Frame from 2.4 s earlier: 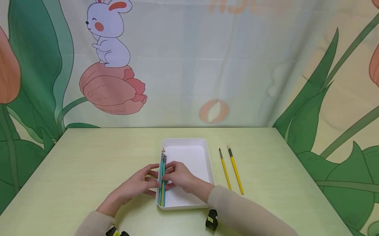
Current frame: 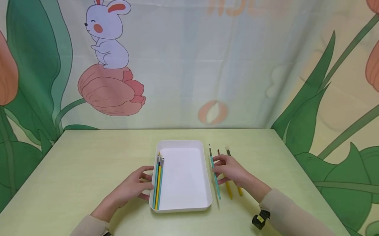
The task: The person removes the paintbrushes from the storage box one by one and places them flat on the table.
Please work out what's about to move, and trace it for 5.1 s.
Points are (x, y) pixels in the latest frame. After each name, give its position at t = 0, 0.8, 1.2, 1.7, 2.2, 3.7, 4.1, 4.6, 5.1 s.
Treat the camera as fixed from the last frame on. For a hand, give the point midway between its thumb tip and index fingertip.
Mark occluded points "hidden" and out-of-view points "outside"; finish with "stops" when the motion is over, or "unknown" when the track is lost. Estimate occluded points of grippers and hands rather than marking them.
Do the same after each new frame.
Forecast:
right hand: (205, 159) (206, 162) (207, 164) (208, 165) (205, 159) (163, 164) (158, 166) (155, 166) (152, 169)

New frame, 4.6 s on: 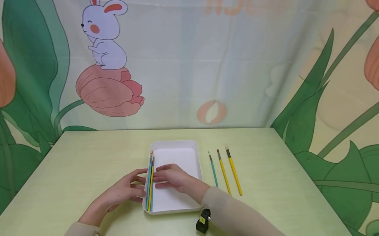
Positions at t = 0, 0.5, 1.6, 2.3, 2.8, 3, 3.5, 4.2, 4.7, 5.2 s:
white plastic storage box: (174, 176) (174, 176) (174, 176) (174, 176) (174, 176) (174, 176) (173, 177) (170, 176) (168, 177) (167, 177)
slim yellow paintbrush: (151, 184) (151, 183) (153, 182) (161, 181) (167, 179) (171, 178) (178, 176) (192, 172) (200, 173) (203, 175)
left hand: (149, 174) (150, 174) (149, 174) (149, 171) (149, 172) (149, 172) (148, 172) (145, 172) (143, 171) (142, 172)
right hand: (155, 166) (151, 170) (152, 170) (158, 168) (164, 165) (167, 164) (173, 161) (186, 158) (192, 159) (196, 160)

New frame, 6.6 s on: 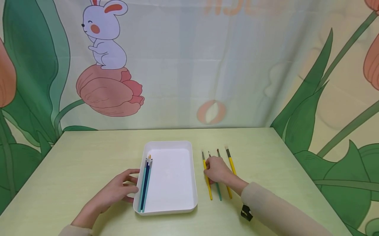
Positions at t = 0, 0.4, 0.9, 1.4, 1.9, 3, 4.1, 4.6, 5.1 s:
right hand: (200, 164) (199, 165) (198, 161) (195, 156) (185, 155) (163, 166) (152, 168) (149, 168) (149, 169)

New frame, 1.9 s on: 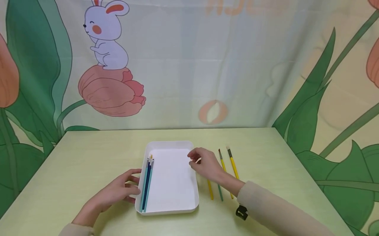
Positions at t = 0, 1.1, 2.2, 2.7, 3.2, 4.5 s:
thin teal paintbrush: (144, 184) (144, 184) (144, 184) (149, 182) (150, 182) (154, 183)
right hand: (186, 155) (164, 166) (153, 167) (150, 168) (150, 169) (153, 167)

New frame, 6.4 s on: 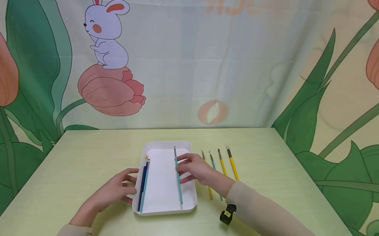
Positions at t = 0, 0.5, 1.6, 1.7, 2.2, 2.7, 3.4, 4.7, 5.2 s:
thin teal paintbrush: (178, 175) (186, 173) (195, 176) stops
right hand: (173, 159) (180, 157) (189, 161) (189, 161) (190, 163) (191, 165) (192, 164) (163, 164) (153, 165)

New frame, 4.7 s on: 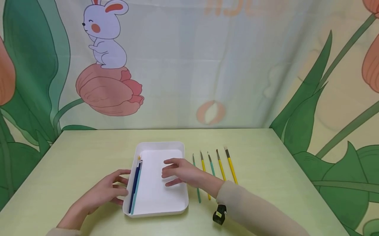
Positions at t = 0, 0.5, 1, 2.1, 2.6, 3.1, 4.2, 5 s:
right hand: (162, 163) (151, 164) (144, 167) (142, 167) (142, 171) (139, 172) (138, 170) (139, 169)

